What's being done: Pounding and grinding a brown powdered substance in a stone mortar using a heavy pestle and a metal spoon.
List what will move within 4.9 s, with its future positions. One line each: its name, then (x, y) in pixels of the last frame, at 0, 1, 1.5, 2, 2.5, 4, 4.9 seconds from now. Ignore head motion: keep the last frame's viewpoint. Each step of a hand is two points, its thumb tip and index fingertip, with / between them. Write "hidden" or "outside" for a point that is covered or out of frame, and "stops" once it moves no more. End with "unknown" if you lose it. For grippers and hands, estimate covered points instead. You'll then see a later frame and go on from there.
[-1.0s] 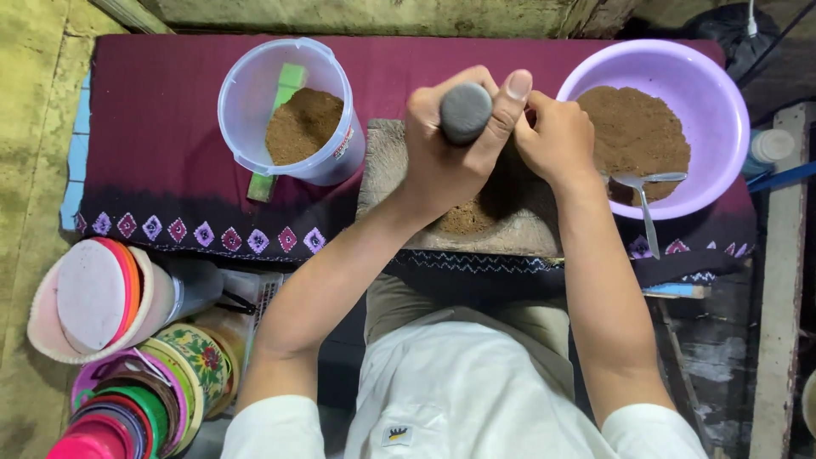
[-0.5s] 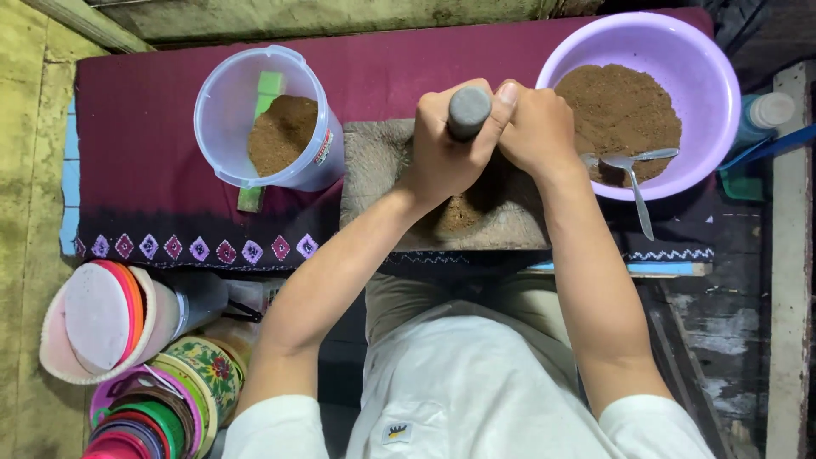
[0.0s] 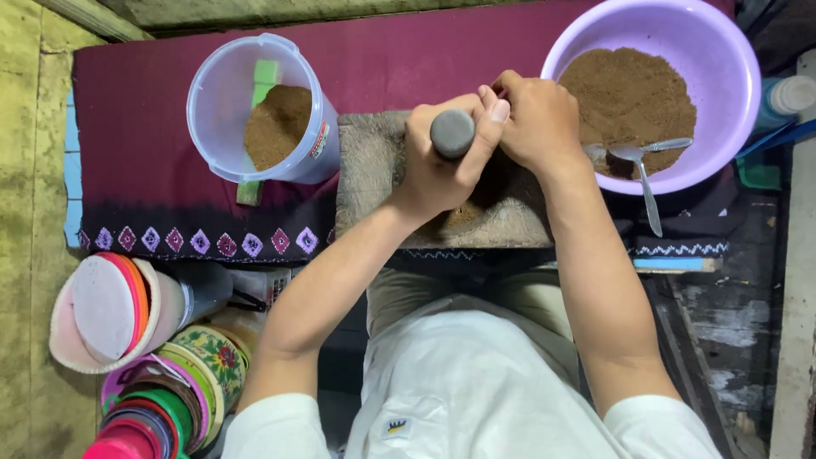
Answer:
dark grey stone pestle: (453, 144) (451, 166) (400, 176) (367, 172) (367, 169) (437, 150) (374, 202)
left hand: (501, 113)/(476, 160) (498, 136)/(477, 184) (428, 142)/(411, 191) (401, 129)/(385, 178) (401, 119)/(391, 171) (474, 115)/(451, 160) (411, 157)/(401, 219)

